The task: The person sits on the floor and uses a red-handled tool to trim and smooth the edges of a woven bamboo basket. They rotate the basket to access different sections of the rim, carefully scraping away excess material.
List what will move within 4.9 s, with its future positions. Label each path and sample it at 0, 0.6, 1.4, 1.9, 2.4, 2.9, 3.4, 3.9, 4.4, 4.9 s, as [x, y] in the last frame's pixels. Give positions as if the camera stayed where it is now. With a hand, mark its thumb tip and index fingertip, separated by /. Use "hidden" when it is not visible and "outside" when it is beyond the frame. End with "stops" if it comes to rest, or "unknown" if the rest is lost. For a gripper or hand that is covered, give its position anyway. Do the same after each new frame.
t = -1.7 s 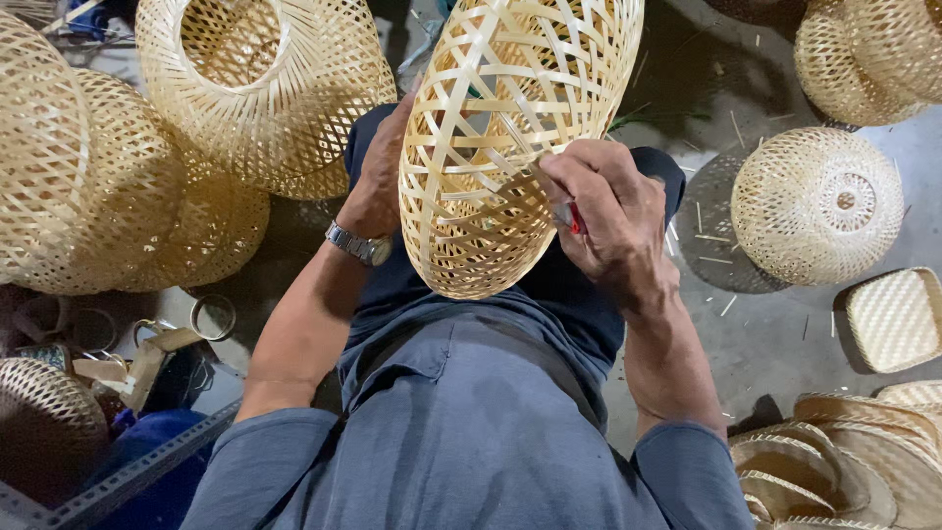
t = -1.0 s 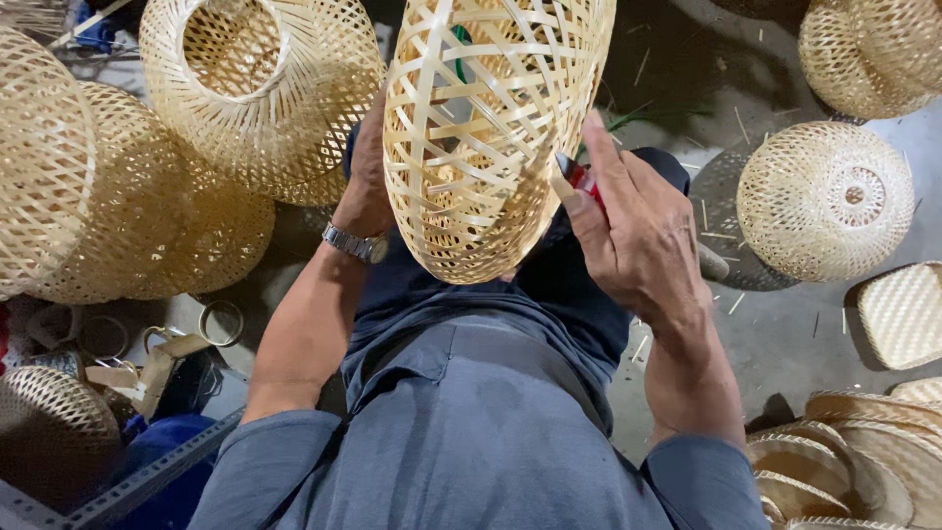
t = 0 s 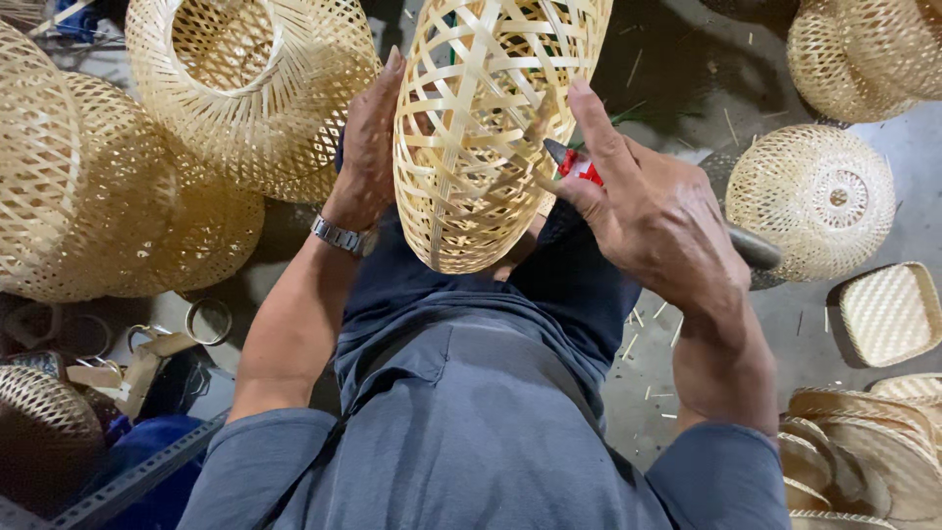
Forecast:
woven bamboo basket: [495, 110] [497, 98] [497, 51] [490, 38] [481, 40] [481, 44] [486, 42] [492, 28] [484, 20] [449, 32]
red-handled knife: [601, 177] [631, 162] [612, 135] [611, 199] [618, 184] [615, 166] [630, 197] [642, 206] [622, 183] [618, 183]
left hand: [390, 63]/[436, 69] [398, 50]/[441, 62] [392, 34]/[434, 34] [378, 48]/[408, 51] [374, 45]/[400, 75] [367, 37]/[401, 55] [370, 45]/[398, 81] [391, 55]/[386, 19] [414, 91]/[392, 92] [348, 63]/[352, 32]
right hand: [560, 191]/[590, 83] [576, 159]/[548, 98] [590, 136]/[636, 59] [600, 135]/[630, 51] [593, 139]/[631, 51] [574, 169]/[643, 61] [609, 131]/[638, 58] [631, 121]/[606, 76] [634, 118]/[604, 88] [619, 117]/[594, 70]

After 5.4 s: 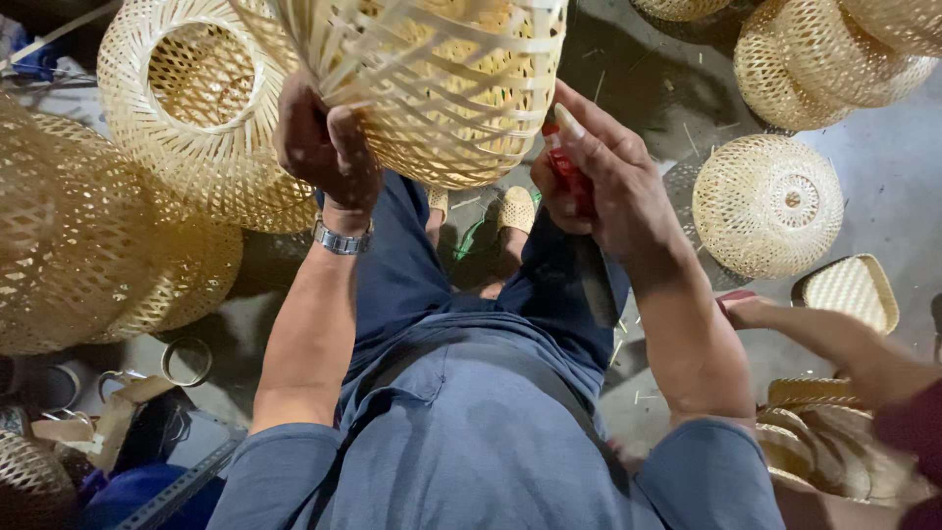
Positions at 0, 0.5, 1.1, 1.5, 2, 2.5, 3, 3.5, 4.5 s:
woven bamboo basket: [424, 52] [428, 57] [422, 64] [432, 68] [439, 75] [442, 74] [436, 66] [461, 87] [473, 88]
red-handled knife: [577, 188] [563, 195] [581, 183] [571, 190] [571, 189] [570, 182] [568, 167] [574, 179] [587, 169]
left hand: [338, 111]/[337, 94] [346, 100]/[335, 93] [316, 71]/[342, 101] [325, 64]/[350, 104] [331, 70]/[367, 95] [335, 69]/[369, 108] [324, 67]/[361, 103] [354, 56]/[392, 72] [369, 51]/[398, 83]
right hand: [574, 122]/[538, 81] [558, 126]/[540, 90] [563, 125]/[560, 60] [549, 127]/[532, 74] [542, 143]/[545, 66] [537, 143]/[544, 57] [539, 154]/[564, 69] [540, 165]/[538, 118] [560, 165]/[595, 86]

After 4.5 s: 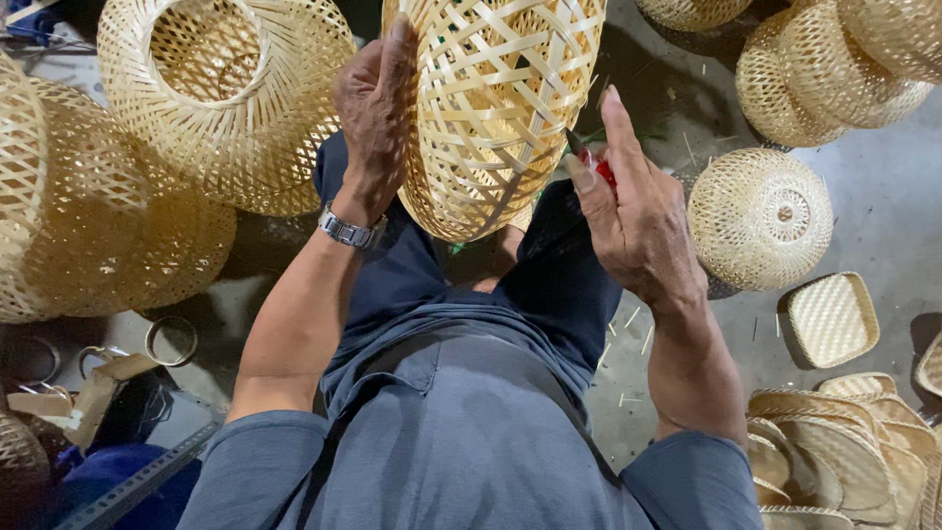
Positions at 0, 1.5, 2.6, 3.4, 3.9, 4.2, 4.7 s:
woven bamboo basket: [493, 85] [481, 80] [490, 93] [495, 98] [500, 93] [512, 92] [500, 74]
red-handled knife: [603, 174] [600, 178] [603, 187] [596, 176] [603, 170] [629, 172] [621, 206]
left hand: [393, 40]/[418, 75] [372, 43]/[412, 55] [379, 47]/[415, 70] [391, 58]/[423, 73] [407, 56]/[431, 72] [483, 130]/[443, 33] [495, 139]/[421, 23]
right hand: [578, 168]/[618, 93] [574, 162]/[630, 86] [569, 175]/[633, 89] [566, 164]/[624, 94] [578, 156]/[633, 93] [612, 156]/[660, 99] [600, 191]/[655, 135]

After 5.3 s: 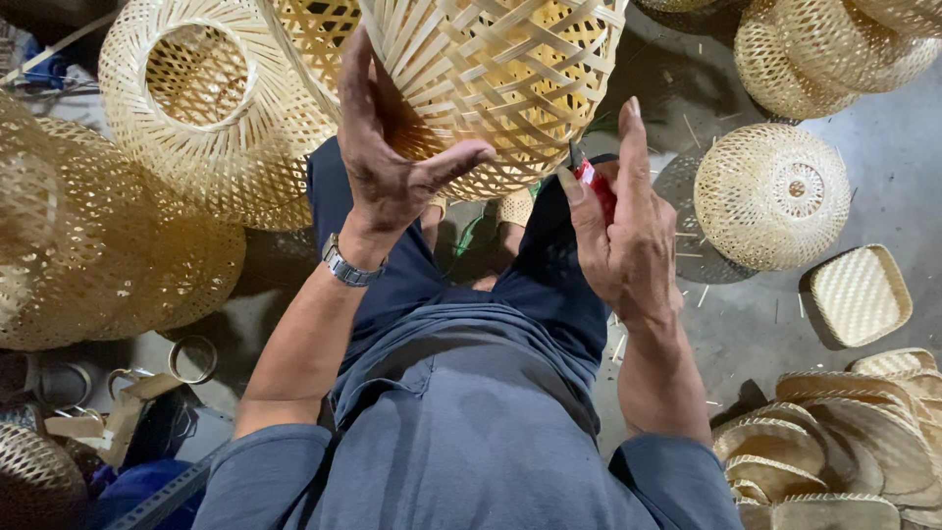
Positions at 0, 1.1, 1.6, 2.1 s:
woven bamboo basket: [471, 62] [469, 112] [491, 144] [490, 150]
red-handled knife: [598, 188] [583, 215] [638, 179] [605, 234]
left hand: [490, 167]/[375, 36] [358, 111]/[405, 90] [389, 111]/[426, 91] [416, 104]/[455, 120]
right hand: [574, 179]/[642, 110] [553, 199]/[562, 148] [577, 174]/[653, 100] [572, 197]/[586, 170]

